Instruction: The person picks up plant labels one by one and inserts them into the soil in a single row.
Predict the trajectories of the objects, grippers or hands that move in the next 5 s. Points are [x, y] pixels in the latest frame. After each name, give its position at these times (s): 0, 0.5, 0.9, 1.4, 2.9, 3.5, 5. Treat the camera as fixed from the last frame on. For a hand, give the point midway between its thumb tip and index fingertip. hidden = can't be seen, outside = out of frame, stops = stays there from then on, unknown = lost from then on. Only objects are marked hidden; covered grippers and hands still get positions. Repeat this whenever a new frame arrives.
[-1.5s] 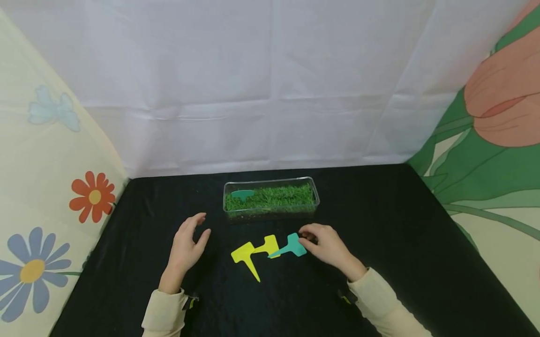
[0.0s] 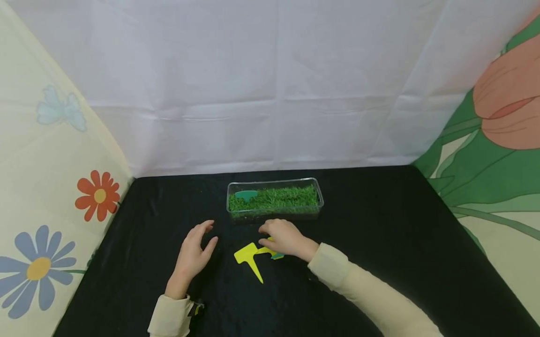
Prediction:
yellow T-shaped plant label: [248, 256] [248, 256] [248, 256] [248, 256] [248, 257] [248, 256] [249, 233]
right hand: [269, 239] [262, 241] [259, 244] [259, 245] [261, 253] [260, 246] [267, 227]

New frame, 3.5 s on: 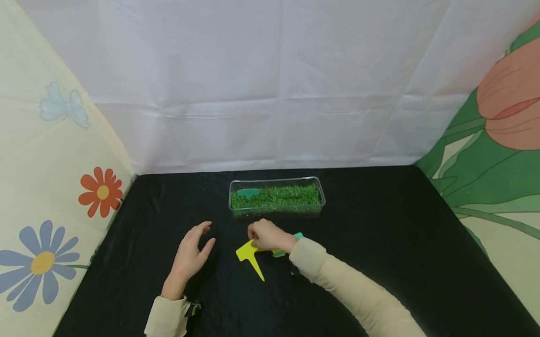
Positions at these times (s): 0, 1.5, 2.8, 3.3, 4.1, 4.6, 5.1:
yellow T-shaped plant label: [250, 254] [251, 231] [262, 218] [267, 198] [267, 184] stops
left hand: [223, 232] [251, 228] [265, 215] [270, 195] [271, 182] stops
right hand: [262, 244] [269, 225] [292, 227] [308, 237] [314, 243] stops

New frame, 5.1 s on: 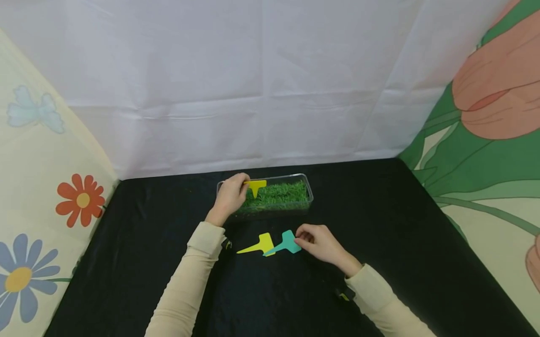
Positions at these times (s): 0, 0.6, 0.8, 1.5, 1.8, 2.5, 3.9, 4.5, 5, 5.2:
left hand: [261, 183] [264, 184] [263, 184] [264, 186] [264, 186] [264, 187] [265, 186] [252, 193] [252, 215] [261, 220]

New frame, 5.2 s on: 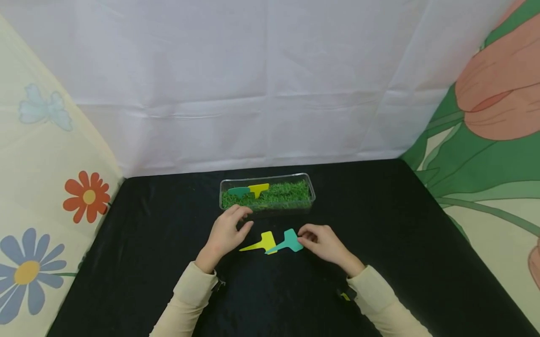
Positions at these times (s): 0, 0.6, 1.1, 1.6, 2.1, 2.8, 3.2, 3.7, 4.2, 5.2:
teal T-shaped plant label: [289, 242] [289, 242] [289, 242] [294, 242] [290, 244] [286, 234] [285, 226] [284, 224] [284, 223] [282, 201]
left hand: [263, 218] [290, 223] [301, 230] [301, 237] [298, 236] [295, 226] [291, 220] [291, 219] [290, 218] [236, 210]
right hand: [309, 239] [314, 235] [318, 233] [318, 234] [317, 235] [318, 232] [314, 226] [305, 219] [302, 218] [299, 195]

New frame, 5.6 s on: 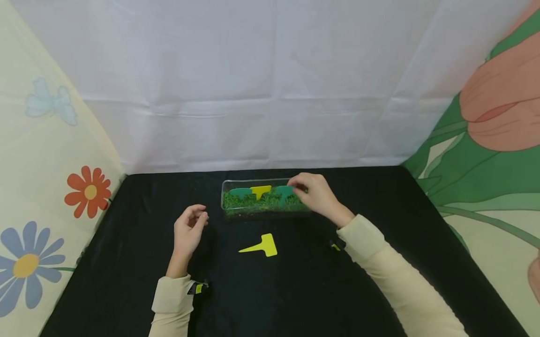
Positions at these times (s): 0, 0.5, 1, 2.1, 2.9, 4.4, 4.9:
left hand: [217, 211] [203, 215] [197, 217] [198, 217] [201, 218] [235, 223] [252, 228]
right hand: [301, 188] [300, 179] [294, 182] [292, 185] [292, 186] [314, 190] [324, 206]

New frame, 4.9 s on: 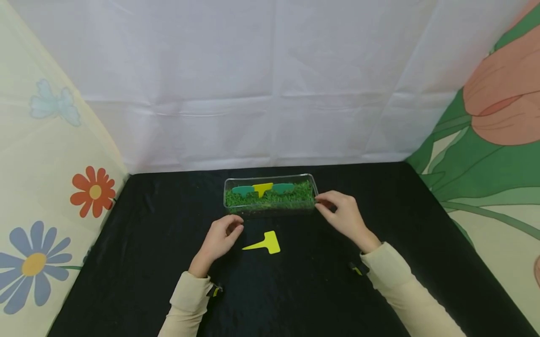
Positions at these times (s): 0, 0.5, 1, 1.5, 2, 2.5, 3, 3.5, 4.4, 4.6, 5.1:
left hand: [254, 225] [272, 230] [282, 230] [286, 237] [284, 239] [283, 238] [283, 237] [284, 238] [282, 243] [281, 240] [283, 231]
right hand: [326, 203] [331, 212] [333, 214] [335, 215] [335, 216] stops

